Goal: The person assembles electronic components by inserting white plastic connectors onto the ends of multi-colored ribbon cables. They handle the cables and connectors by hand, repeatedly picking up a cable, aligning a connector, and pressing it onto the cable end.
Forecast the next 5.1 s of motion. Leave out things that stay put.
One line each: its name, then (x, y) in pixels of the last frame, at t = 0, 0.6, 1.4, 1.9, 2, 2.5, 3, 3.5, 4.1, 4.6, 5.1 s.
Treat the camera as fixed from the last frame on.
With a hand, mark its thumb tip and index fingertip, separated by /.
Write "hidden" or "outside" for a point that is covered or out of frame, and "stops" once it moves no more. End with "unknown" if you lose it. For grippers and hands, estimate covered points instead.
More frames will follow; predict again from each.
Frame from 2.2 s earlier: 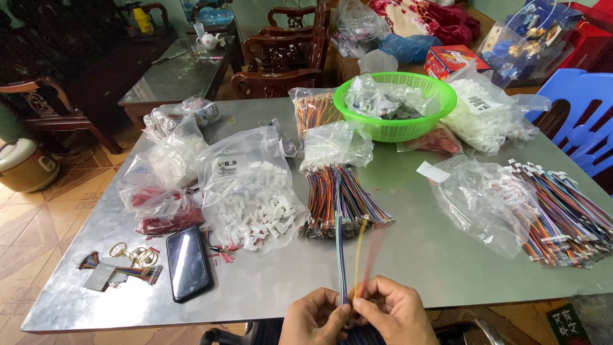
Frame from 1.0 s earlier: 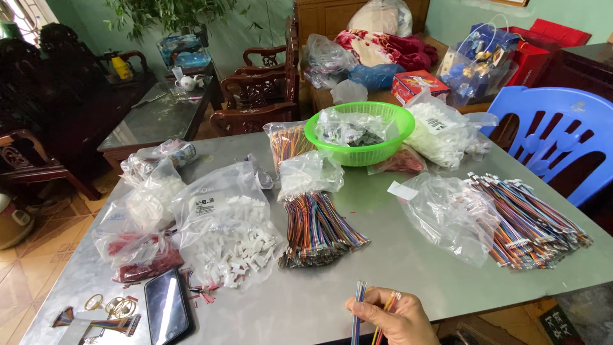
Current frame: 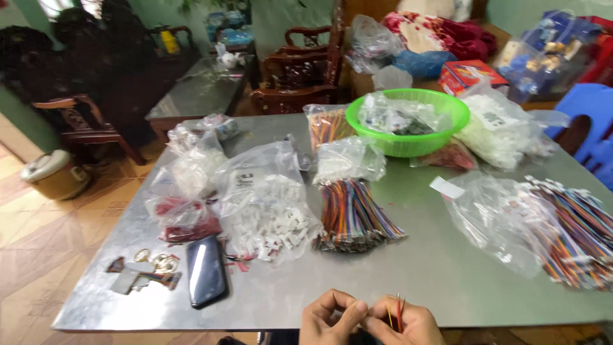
multi-colored ribbon cable: (385, 323) (375, 308) (382, 301) (379, 299) (380, 298) (379, 292) (372, 296) stops
white plastic connector: hidden hidden hidden hidden hidden (305, 254) (350, 285) (352, 289) (355, 293) stops
left hand: (365, 302)/(357, 312) (359, 296)/(354, 307) (294, 247)/(298, 242) (300, 250)/(290, 240) (297, 247)/(291, 245) (311, 263)/(307, 256) (346, 282)/(351, 275) (349, 286)/(355, 279) (352, 297)/(357, 283) stops
right hand: (361, 316)/(373, 329) (362, 306)/(366, 319) (372, 296)/(373, 307) (372, 297)/(373, 308) (372, 298)/(373, 309) (372, 292)/(383, 305) (366, 297)/(363, 306) (366, 297)/(369, 309) (369, 299)/(382, 316) (364, 301)/(372, 314) (364, 298)/(363, 312)

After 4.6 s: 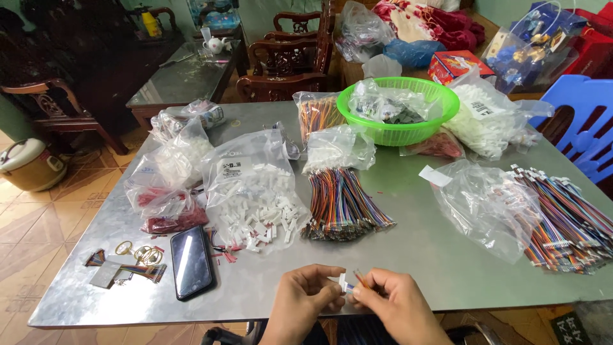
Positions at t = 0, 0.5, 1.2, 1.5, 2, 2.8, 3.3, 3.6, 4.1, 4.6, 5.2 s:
left hand: (340, 284)/(346, 274) (342, 285)/(346, 274) (344, 285)/(348, 277) (342, 285)/(349, 275) (343, 283)/(346, 275) (345, 283)/(350, 277) (341, 280)/(346, 274) (338, 280)/(344, 271) (343, 273)/(343, 284) (341, 273)/(338, 285) (340, 270)/(337, 285)
right hand: (352, 288)/(361, 301) (353, 286)/(352, 299) (352, 286)/(349, 296) (351, 295)/(354, 301) (351, 286)/(351, 290) (352, 284)/(351, 292) (349, 292)/(351, 298) (349, 288)/(347, 297) (350, 283)/(346, 289) (352, 281)/(348, 288) (345, 288)/(349, 298)

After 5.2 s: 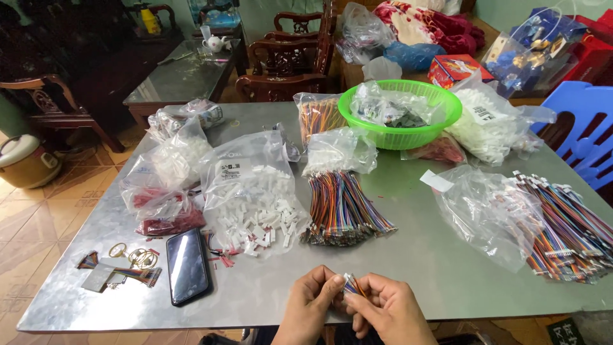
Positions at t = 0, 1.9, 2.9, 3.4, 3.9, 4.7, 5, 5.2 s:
multi-colored ribbon cable: (356, 289) (372, 301) (365, 325) (370, 326) (369, 321) (367, 316) stops
white plastic connector: (347, 278) (357, 263) (351, 276) (344, 312) (343, 291) (349, 285) stops
left hand: (341, 277)/(338, 292) (373, 314)/(350, 283) (352, 287)/(344, 299) (350, 305)/(353, 300) (344, 295)/(345, 295) (345, 286)/(350, 278) (347, 287)/(353, 280) (352, 289)/(353, 282)
right hand: (346, 295)/(350, 306) (372, 279)/(378, 290) (353, 301)/(359, 313) (367, 288)/(368, 297) (377, 275)/(376, 286) (362, 292)/(361, 301) (364, 290)/(364, 302) (364, 291)/(369, 304)

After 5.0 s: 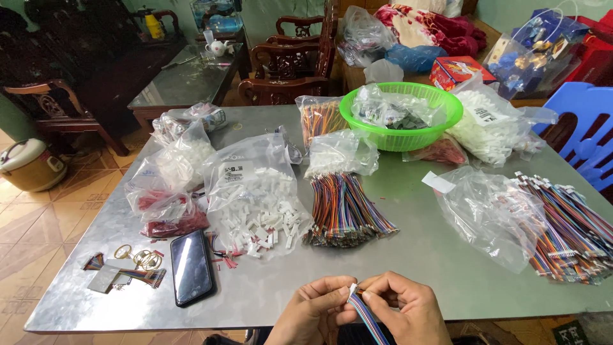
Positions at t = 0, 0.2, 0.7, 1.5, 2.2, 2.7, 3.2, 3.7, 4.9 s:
multi-colored ribbon cable: (369, 319) (371, 319) (367, 306) (368, 307) (364, 305) (367, 308) (371, 313) (370, 312) (454, 254)
white plastic connector: (352, 288) (355, 289) (356, 288) (358, 290) (354, 289) (354, 287) (356, 287) (354, 287) (408, 240)
left hand: (349, 290)/(354, 283) (353, 292)/(355, 285) (356, 292)/(357, 285) (355, 292)/(355, 286) (352, 290)/(352, 285) (352, 289)/(354, 284) (354, 289)/(355, 282) (352, 291)/(351, 287) (360, 298)/(361, 292)
right hand: (365, 293)/(366, 305) (366, 294)/(370, 307) (369, 297)/(370, 309) (366, 293)/(369, 306) (359, 296)/(363, 304) (358, 299)/(356, 301) (361, 296)/(366, 310) (360, 299)/(367, 312) (371, 291)/(368, 284)

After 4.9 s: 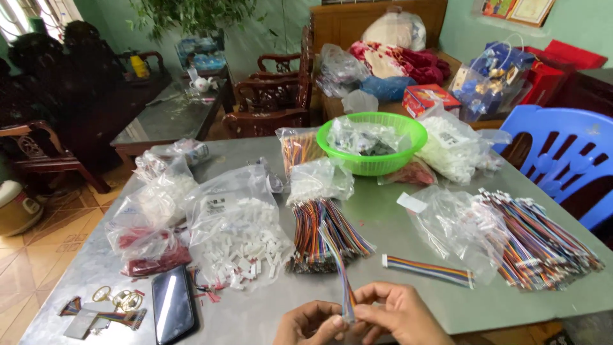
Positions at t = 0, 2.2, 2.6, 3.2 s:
multi-colored ribbon cable: (343, 276) (380, 310) (359, 323) (363, 343)
right hand: (352, 312)/(349, 305) (369, 292)/(380, 306) (348, 322)/(368, 331) (343, 342)/outside

